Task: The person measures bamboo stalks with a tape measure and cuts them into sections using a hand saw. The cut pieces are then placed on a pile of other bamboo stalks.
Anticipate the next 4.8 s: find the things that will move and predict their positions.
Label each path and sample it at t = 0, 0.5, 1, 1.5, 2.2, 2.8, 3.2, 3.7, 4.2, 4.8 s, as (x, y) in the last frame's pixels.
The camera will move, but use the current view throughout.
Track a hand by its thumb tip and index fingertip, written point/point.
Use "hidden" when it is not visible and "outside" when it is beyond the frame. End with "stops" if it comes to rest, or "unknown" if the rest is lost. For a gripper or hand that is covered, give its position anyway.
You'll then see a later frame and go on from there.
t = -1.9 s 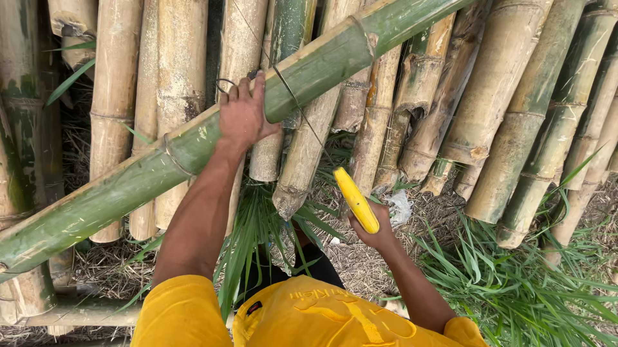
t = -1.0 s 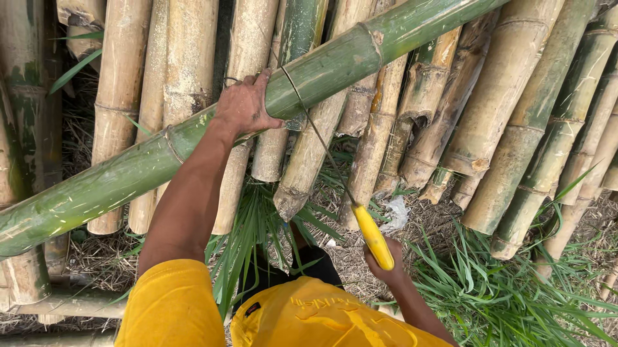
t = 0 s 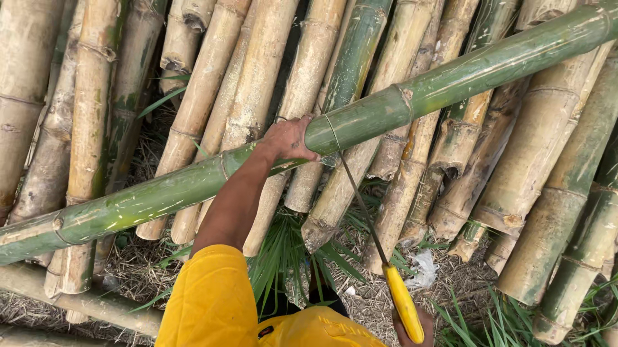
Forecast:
hand saw with yellow handle: (379, 246) (351, 185) (346, 167) (461, 201) (384, 149) (332, 77) stops
green bamboo section: (159, 197) (165, 201) (178, 189) (157, 229) (155, 231) (138, 241) (137, 238) (149, 250) (187, 246) (190, 253)
green and tan bamboo section: (468, 75) (468, 75) (468, 75) (468, 75) (468, 75) (468, 75) (468, 75) (548, 250) hidden hidden
left hand: (314, 164)/(309, 119) (311, 162)/(307, 119) (308, 156)/(307, 116) (293, 179)/(293, 136) (300, 215)/(303, 168) (306, 239)/(308, 188) (311, 242)/(312, 191) (319, 240)/(318, 190) (235, 244)/(207, 248) (203, 274)/(211, 242)
right hand: (387, 291)/(385, 276) (371, 250)/(372, 246) (360, 233)/(361, 231) (457, 296)/(453, 293) (391, 206)/(396, 202) (380, 189)/(368, 169) (417, 173)/(406, 153) (477, 252)/(490, 245) (342, 187)/(351, 187) (295, 233)/(305, 222)

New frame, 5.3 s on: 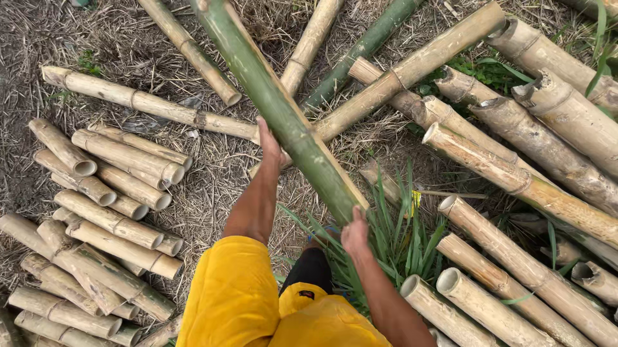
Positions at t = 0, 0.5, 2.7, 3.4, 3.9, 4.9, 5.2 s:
green bamboo section: (280, 111) (234, 66) (234, 66) (234, 66) (234, 66) hidden hidden
long bamboo pole with peeling green stripe: (521, 183) (521, 183) (521, 183) (567, 285) outside outside outside
left hand: (262, 120)/(275, 119) (271, 239)/(263, 237) (431, 175)/(428, 152) (415, 190)/(415, 194) (404, 281)/(395, 285) (418, 297)/(418, 288) (416, 298)/(421, 292)
right hand: (357, 215)/(357, 209) (382, 281)/(378, 274) (403, 306)/(395, 307) (417, 293)/(406, 291) (465, 338)/(457, 299) outside outside

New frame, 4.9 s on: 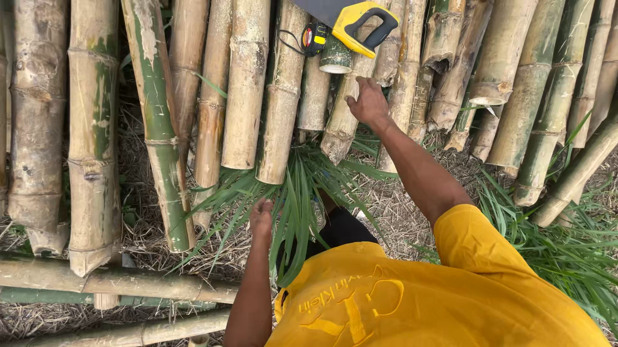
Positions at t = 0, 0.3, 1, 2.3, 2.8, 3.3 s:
hand saw with yellow handle: (338, 14) (338, 14) (416, 144) (369, 188) (354, 196) (338, 213)
black and yellow tape measure: (314, 39) (314, 39) (298, 66) (328, 233) (320, 237) (311, 219)
left hand: (269, 201)/(264, 198) (275, 196)/(270, 188) (305, 80)/(299, 38) (327, 250)/(336, 233) (324, 256)/(327, 230) (332, 230)/(325, 207)
right hand: (348, 98)/(359, 77) (353, 74)/(359, 51) (376, 188)/(378, 192) (347, 235)/(344, 223) (338, 252)/(333, 239) (328, 235)/(330, 235)

